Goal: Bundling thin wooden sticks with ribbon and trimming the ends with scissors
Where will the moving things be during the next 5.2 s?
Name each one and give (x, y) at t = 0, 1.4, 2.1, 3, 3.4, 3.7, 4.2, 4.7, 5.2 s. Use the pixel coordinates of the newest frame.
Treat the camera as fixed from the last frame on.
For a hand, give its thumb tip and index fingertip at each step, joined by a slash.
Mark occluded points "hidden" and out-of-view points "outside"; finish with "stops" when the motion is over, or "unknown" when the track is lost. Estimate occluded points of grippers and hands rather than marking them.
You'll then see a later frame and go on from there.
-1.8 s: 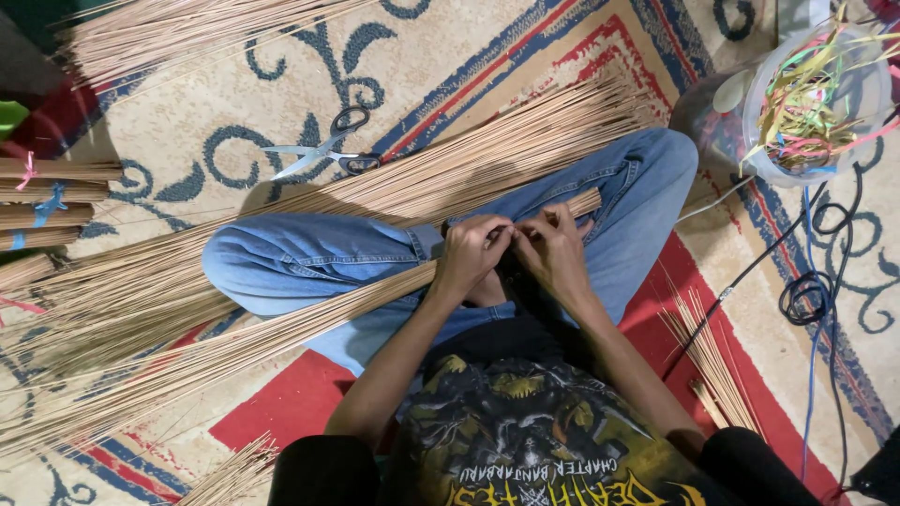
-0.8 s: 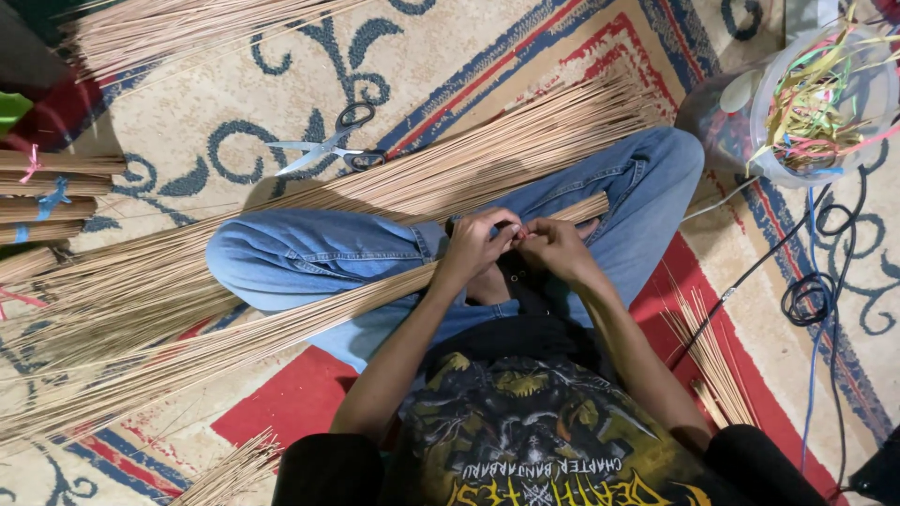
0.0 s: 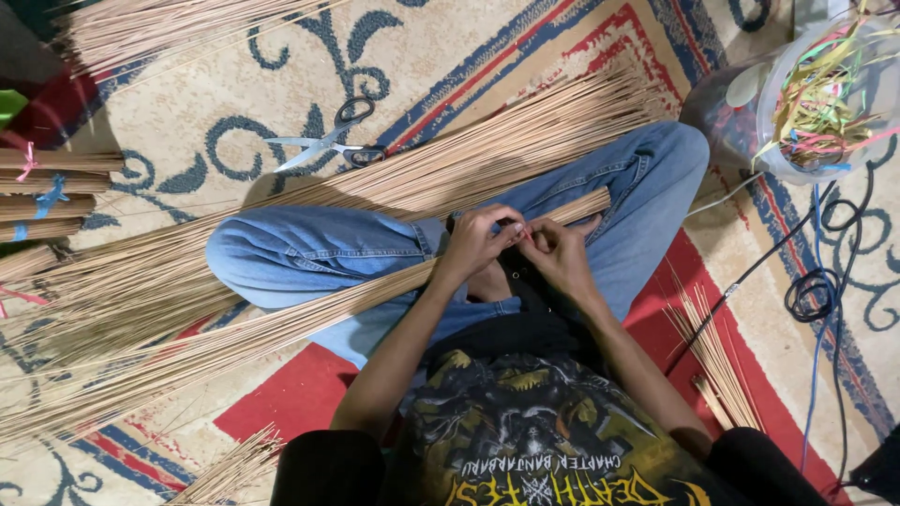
bundle of thin wooden sticks: (361, 297) (364, 296) (369, 296) (375, 295) (375, 298) (374, 297) (373, 299) (372, 314) (385, 345)
pink ribbon: (526, 233) (526, 235) (524, 235) (520, 236) (516, 237) (514, 238) (515, 239) (510, 250) (515, 294)
left hand: (523, 227)/(526, 224) (518, 225)/(518, 224) (512, 208)/(515, 198) (528, 250)/(518, 234) (512, 241)/(505, 241) (505, 244)/(502, 244) (509, 247)/(502, 242) (515, 275)/(492, 263) (519, 298)/(510, 288)
right hand: (518, 243)/(522, 234) (516, 259)/(517, 258) (524, 278)/(518, 264) (534, 236)/(531, 230) (533, 240)/(531, 231) (535, 235)/(534, 234) (536, 234)/(540, 232) (553, 224)/(565, 217) (664, 276)/(621, 194)

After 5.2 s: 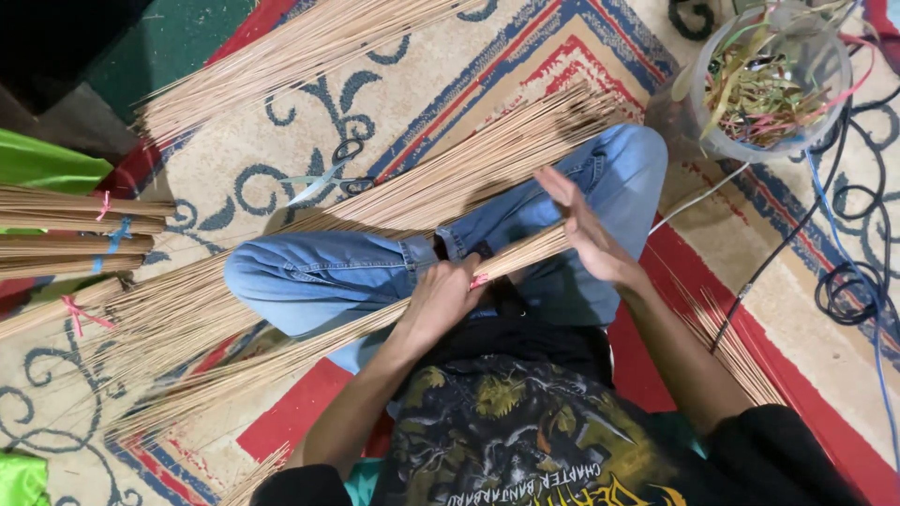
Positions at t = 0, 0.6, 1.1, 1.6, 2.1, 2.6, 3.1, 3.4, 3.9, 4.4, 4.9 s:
bundle of thin wooden sticks: (359, 327) (349, 338) (351, 326) (356, 318) (352, 336) (346, 350) (348, 356) (359, 346) (365, 338) (364, 334) (364, 329)
pink ribbon: (480, 280) (488, 306) (488, 303) hidden hidden hidden hidden hidden hidden hidden hidden
left hand: (482, 282)/(475, 275) (472, 309)/(467, 306) (478, 305)/(476, 295) (494, 293)/(470, 296) (499, 305)/(473, 307) (502, 314)/(474, 313) (502, 308)/(475, 313) (513, 313)/(483, 315) (521, 295)/(502, 302) (517, 290)/(500, 297) (518, 289)/(503, 294)
right hand: (571, 222)/(543, 167) (607, 267)/(543, 217) (579, 242)/(531, 206) (574, 224)/(529, 213) (571, 254)/(550, 231) (579, 287)/(554, 237) (558, 312)/(554, 310) (559, 305)/(557, 300) (543, 297)/(549, 301) (542, 296)/(542, 294) (540, 291)/(547, 291)

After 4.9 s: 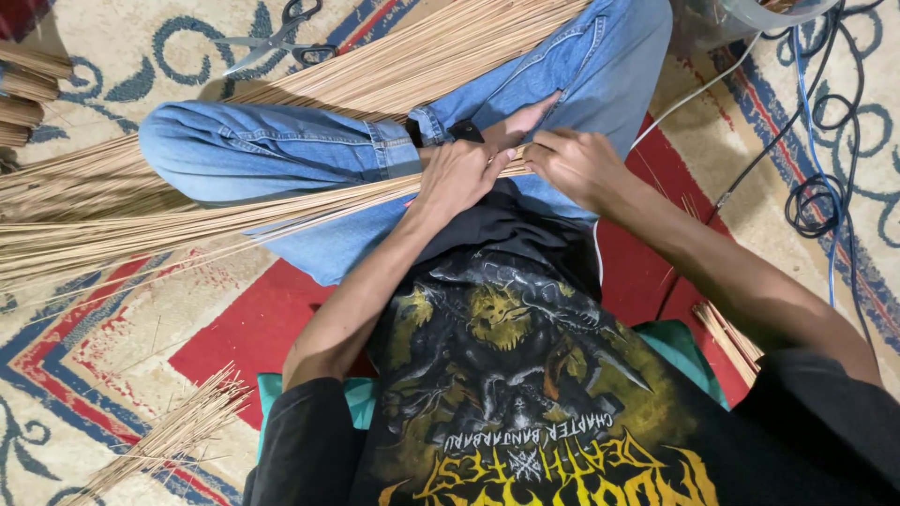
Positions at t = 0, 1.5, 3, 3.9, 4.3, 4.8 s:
bundle of thin wooden sticks: (321, 204) (323, 200) (348, 168) (358, 166) (354, 169) (366, 160)
pink ribbon: hidden hidden (407, 160) (418, 159) (419, 159) (428, 143)
left hand: (507, 155)/(488, 170) (509, 185)/(489, 170) (524, 149)/(511, 154) (571, 148)/(585, 102) (575, 136)/(550, 126) (564, 127)/(561, 106)
right hand: (530, 163)/(538, 164) (606, 110)/(589, 81) (573, 138)/(554, 134) (567, 157)/(552, 131) (566, 149)/(558, 125) (572, 150)/(588, 123)

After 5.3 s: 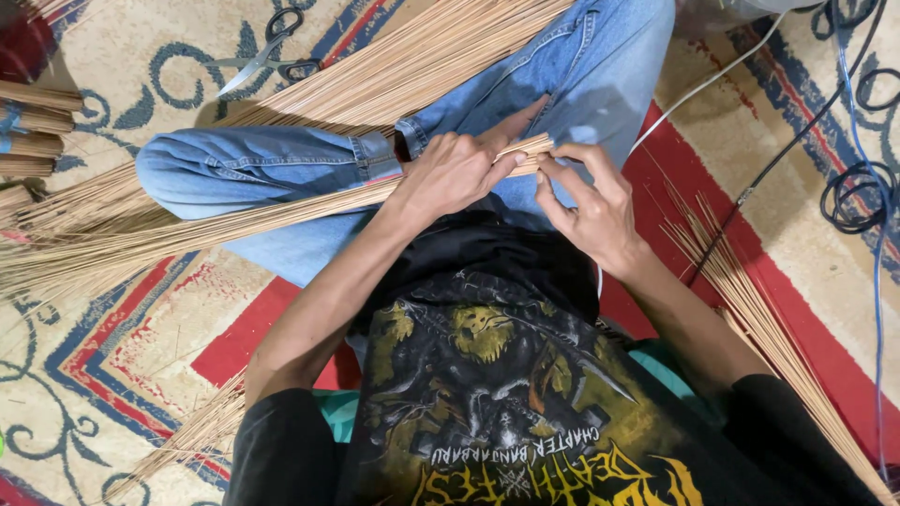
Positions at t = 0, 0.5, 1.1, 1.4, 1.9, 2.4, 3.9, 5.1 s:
pink ribbon: (382, 180) (386, 176) (387, 174) (393, 172) (389, 170) (395, 172) (417, 164) (405, 178)
left hand: (523, 155)/(528, 129) (517, 150)/(527, 99) (517, 155)/(497, 146) (510, 157)/(521, 123) (503, 154)/(531, 95) (508, 156)/(511, 137) (506, 159)/(491, 139) (510, 171)/(491, 153)
right hand: (544, 174)/(536, 164) (536, 162)/(538, 164) (528, 158)/(532, 159) (525, 156)/(532, 156) (528, 160)/(526, 158) (525, 156)/(533, 166) (514, 171)/(526, 162) (509, 174)/(521, 173)

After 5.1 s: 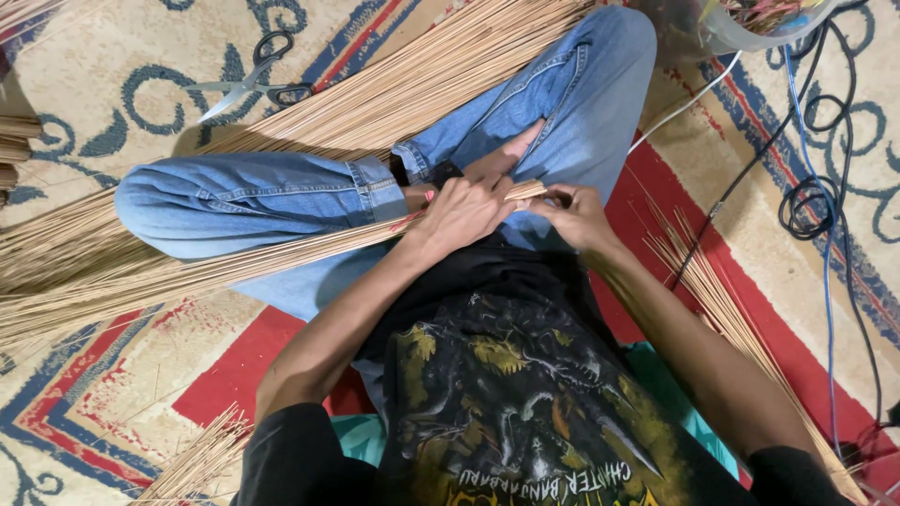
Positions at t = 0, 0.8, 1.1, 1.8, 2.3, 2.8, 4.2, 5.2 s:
bundle of thin wooden sticks: (316, 247) (311, 253) (312, 253) (319, 253) (323, 251) (327, 251) (336, 254) (353, 261)
pink ribbon: (415, 211) (416, 218) (416, 220) (416, 230) hidden hidden hidden hidden
left hand: (519, 203)/(499, 185) (522, 206)/(504, 192) (522, 221)/(503, 205) (502, 222)/(503, 202) (505, 223)/(503, 200) (502, 226)/(504, 198) (505, 240)/(489, 223) (523, 246)/(515, 232)
right hand: (518, 206)/(528, 204) (519, 211)/(533, 199) (518, 214)/(528, 209) (535, 210)/(553, 198) (541, 205)/(551, 200) (536, 210)/(544, 202) (665, 161)/(609, 113) (655, 187)/(605, 108)

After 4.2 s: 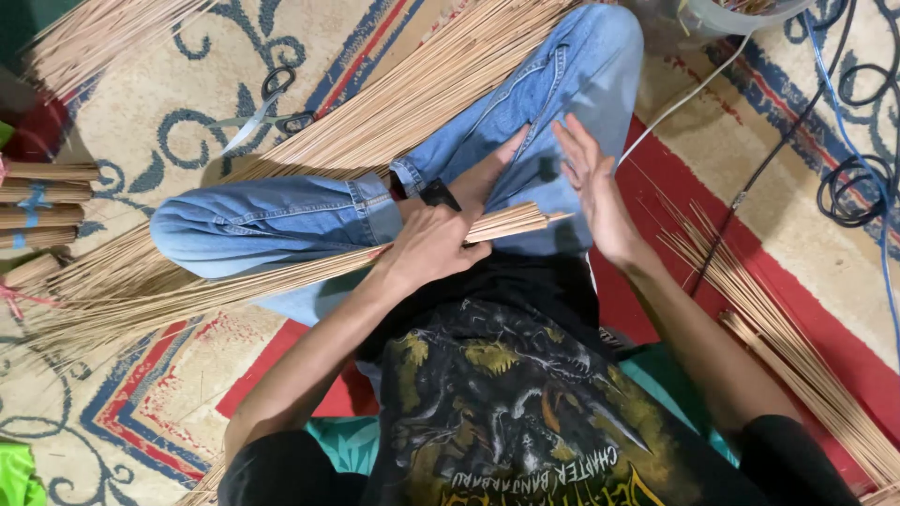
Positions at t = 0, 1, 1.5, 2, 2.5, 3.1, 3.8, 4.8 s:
bundle of thin wooden sticks: (323, 267) (335, 273) (335, 264) (354, 268) (335, 264) (321, 279) (330, 275) (334, 271)
left hand: (485, 245)/(471, 230) (500, 251)/(494, 237) (518, 242)/(516, 238) (525, 261)/(524, 230) (451, 260)/(436, 221) (471, 243)/(456, 204) (467, 210)/(474, 204) (464, 204)/(464, 203)
right hand: (616, 160)/(571, 114) (599, 189)/(561, 110) (605, 198)/(569, 119) (551, 227)/(542, 194) (570, 211)/(568, 185) (553, 195)/(540, 170) (492, 209)/(483, 205) (486, 207)/(484, 202)

